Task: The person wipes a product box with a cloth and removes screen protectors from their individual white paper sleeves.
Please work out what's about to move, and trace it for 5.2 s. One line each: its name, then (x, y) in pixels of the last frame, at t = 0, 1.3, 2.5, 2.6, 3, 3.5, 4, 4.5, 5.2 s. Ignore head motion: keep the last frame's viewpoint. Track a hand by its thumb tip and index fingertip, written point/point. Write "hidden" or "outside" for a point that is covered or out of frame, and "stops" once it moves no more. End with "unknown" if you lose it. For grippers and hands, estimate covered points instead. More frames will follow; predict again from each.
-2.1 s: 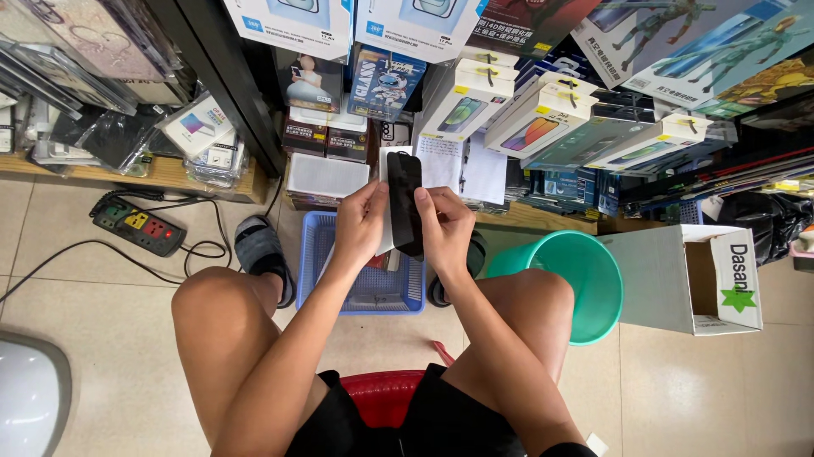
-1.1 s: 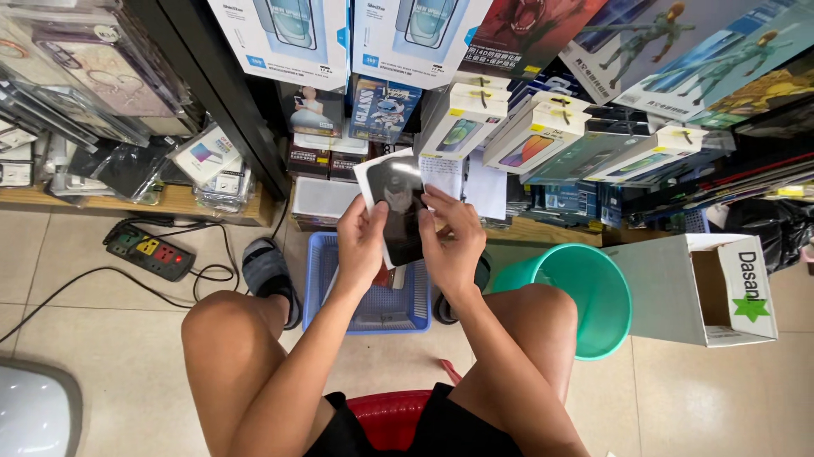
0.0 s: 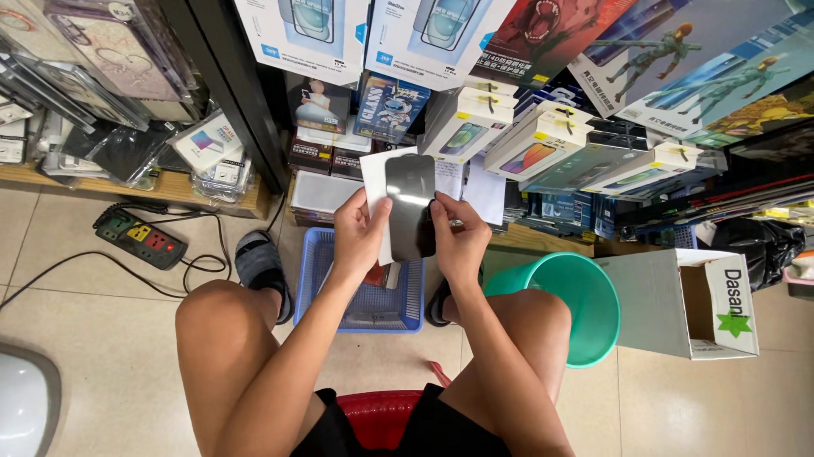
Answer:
white paper sleeve: (379, 197) (409, 227) (424, 243) (419, 247) (409, 237) (345, 212) (343, 202) (333, 196) (333, 196)
black glass screen protector: (411, 207) (475, 196) (451, 195) (450, 201) hidden hidden hidden hidden hidden
left hand: (388, 202)/(391, 198) (408, 214)/(405, 223) (421, 226)/(423, 222) (419, 231)/(421, 227) (406, 213)/(408, 208) (326, 211)/(315, 214) (324, 216)/(322, 221) (314, 233)/(314, 235) (355, 297)/(338, 285)
right hand: (438, 205)/(438, 196) (498, 188)/(500, 178) (479, 193)/(503, 164) (500, 190)/(487, 164) (452, 198)/(436, 182) (454, 200)/(443, 201) (456, 204)/(443, 206) (459, 201)/(443, 206) (444, 196)/(432, 197)

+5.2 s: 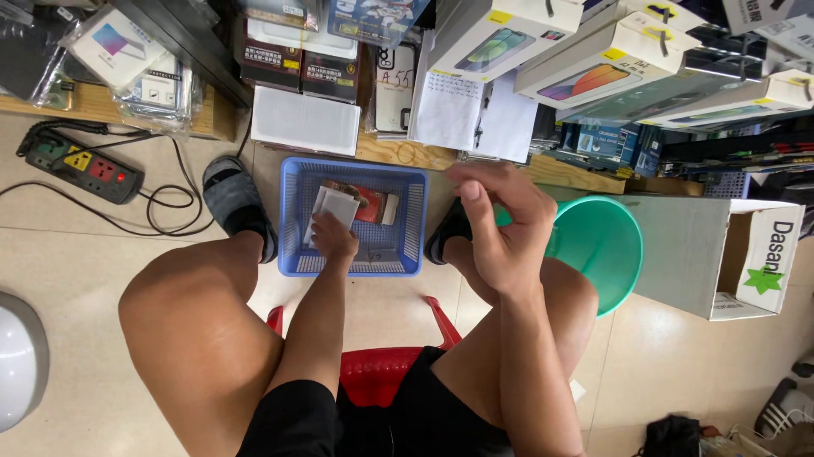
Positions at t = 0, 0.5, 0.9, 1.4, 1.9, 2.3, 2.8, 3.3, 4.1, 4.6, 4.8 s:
white paper sleeve: (334, 213) (345, 212) (401, 226) (503, 373) (527, 317) (491, 374) (441, 344) (461, 344) (493, 438) (427, 300) (422, 314)
black glass screen protector: hidden hidden hidden hidden (494, 145) (488, 161) (454, 166) (500, 185) (496, 177) (553, 146) (457, 181)
left hand: (350, 232)/(330, 218) (351, 231)/(329, 208) (404, 237)/(376, 206) (426, 248)/(397, 173) (393, 184)/(401, 169) (415, 198)/(386, 147) (433, 214)/(435, 193) (432, 227)/(429, 224) (445, 233)/(444, 234) (384, 177)/(398, 182) (391, 174)/(409, 182)
right hand: (471, 176)/(451, 170) (468, 181)/(453, 180) (457, 188)/(458, 172) (430, 203)/(434, 199) (454, 192)/(452, 209) (437, 210)/(449, 229) (477, 165)/(465, 197) (548, 149)/(532, 185) (524, 202)/(475, 145) (616, 142)/(568, 97) (502, 153)/(483, 164)

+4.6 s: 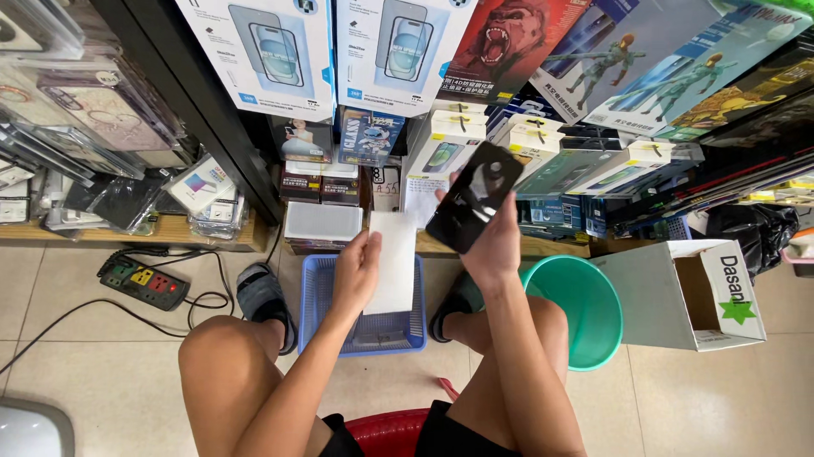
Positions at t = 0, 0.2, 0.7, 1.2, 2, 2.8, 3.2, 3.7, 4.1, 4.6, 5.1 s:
white paper sleeve: (390, 261) (388, 255) (382, 256) (390, 257) (380, 248) (383, 260) (368, 246) (374, 247) (376, 231) (377, 210) (352, 220)
black glass screen protector: (474, 197) (421, 231) (411, 245) (423, 249) (406, 230) (413, 250) (398, 234) (400, 231) (417, 220) (390, 213) (388, 233)
left hand: (372, 238)/(383, 243) (376, 231)/(389, 238) (392, 245)/(393, 254) (400, 249)/(399, 260) (397, 240)/(387, 245) (402, 247)/(395, 254) (389, 231)/(380, 233) (394, 234)/(386, 236) (361, 225)/(372, 214) (393, 230)/(392, 205) (373, 220)/(376, 217)
right hand: (509, 188)/(475, 168) (447, 208)/(436, 217) (441, 209)/(424, 217) (470, 200)/(435, 199) (423, 224)/(426, 216) (444, 209)/(437, 200) (420, 222)/(413, 217) (419, 220)/(412, 215) (443, 215)/(433, 220) (395, 238)/(397, 239) (412, 228)/(412, 221)

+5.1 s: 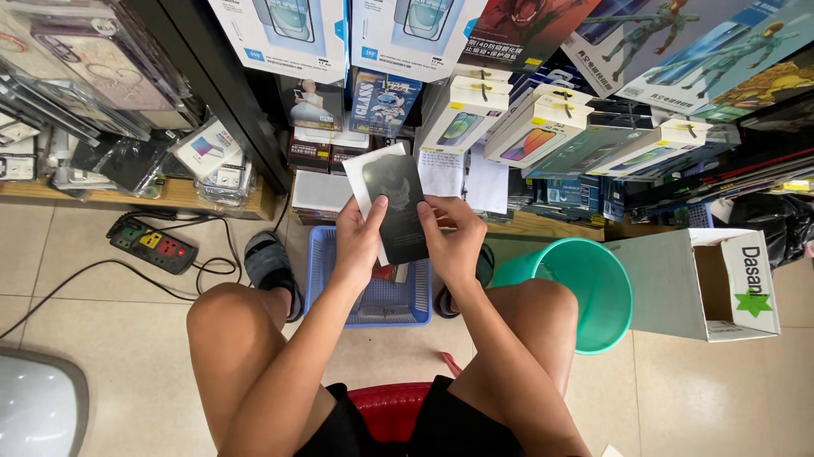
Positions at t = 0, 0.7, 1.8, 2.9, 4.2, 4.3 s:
white paper sleeve: (361, 193) (366, 207) (368, 205) (418, 239) stops
black glass screen protector: (398, 208) (407, 205) (406, 197) (499, 165) hidden hidden
left hand: (383, 193)/(387, 190) (384, 200)/(389, 206) (385, 202)/(388, 215) (415, 226)/(414, 239) (418, 227)/(420, 231) (414, 220)/(416, 225)
right hand: (424, 204)/(425, 197) (436, 201)/(434, 195) (390, 228)/(428, 185) (506, 180)/(513, 166) (461, 189)/(437, 201) (450, 192)/(434, 198)

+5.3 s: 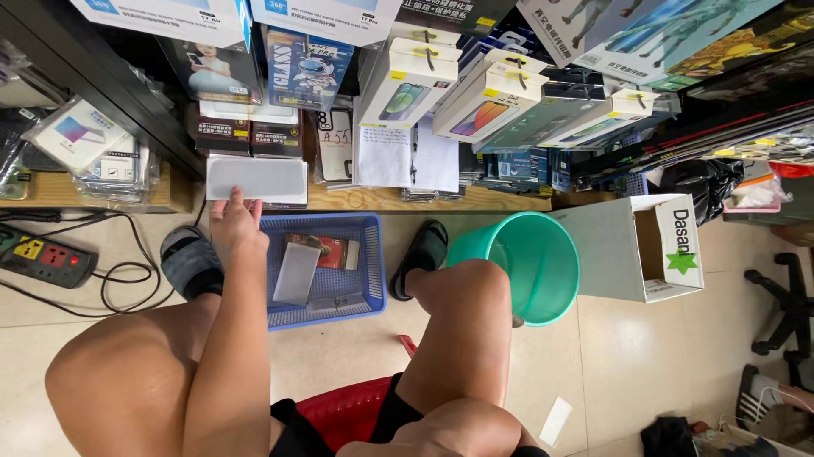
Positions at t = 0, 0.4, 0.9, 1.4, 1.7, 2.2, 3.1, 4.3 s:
white paper sleeve: (296, 273) (296, 273) (296, 273) (296, 251) (311, 248) (354, 263) (383, 221) (399, 211)
left hand: (234, 190)/(225, 198) (238, 188)/(225, 204) (220, 223)/(240, 228) (312, 269)/(304, 272) (315, 269)/(309, 272) (358, 255)/(352, 239) (340, 206)/(339, 200) (361, 216)/(325, 175)
right hand: (455, 256)/(448, 259) (459, 301)/(466, 293) (449, 175)/(456, 194) (454, 159)/(451, 185) (451, 158)/(446, 185) (430, 159)/(428, 177) (396, 176)/(393, 182) (409, 167)/(401, 178)

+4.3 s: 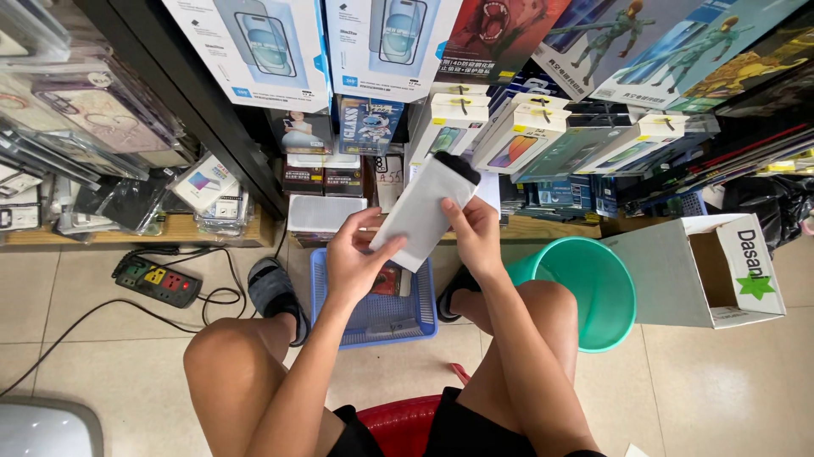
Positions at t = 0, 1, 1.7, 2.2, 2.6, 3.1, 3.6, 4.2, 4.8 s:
white paper sleeve: (424, 215) (426, 279) (404, 256) (395, 225) (400, 223) (400, 231) (382, 227) (403, 237) (372, 221)
black glass screen protector: (457, 166) (459, 216) (505, 194) (417, 235) (420, 238) (423, 241) (419, 237) (429, 250) (423, 214)
left hand: (406, 240)/(378, 209) (437, 281)/(429, 276) (407, 237)/(407, 242) (390, 216)/(395, 226) (413, 220)/(408, 235) (423, 232)/(413, 240) (402, 230)/(395, 246) (415, 236)/(406, 255) (373, 216)/(388, 222)
right hand: (444, 199)/(438, 209) (480, 194)/(468, 209) (557, 191)/(517, 157) (443, 201)/(426, 209) (446, 199)/(428, 210) (442, 202)/(435, 219) (451, 203)/(445, 198) (464, 211)/(457, 207) (447, 210)/(440, 203)

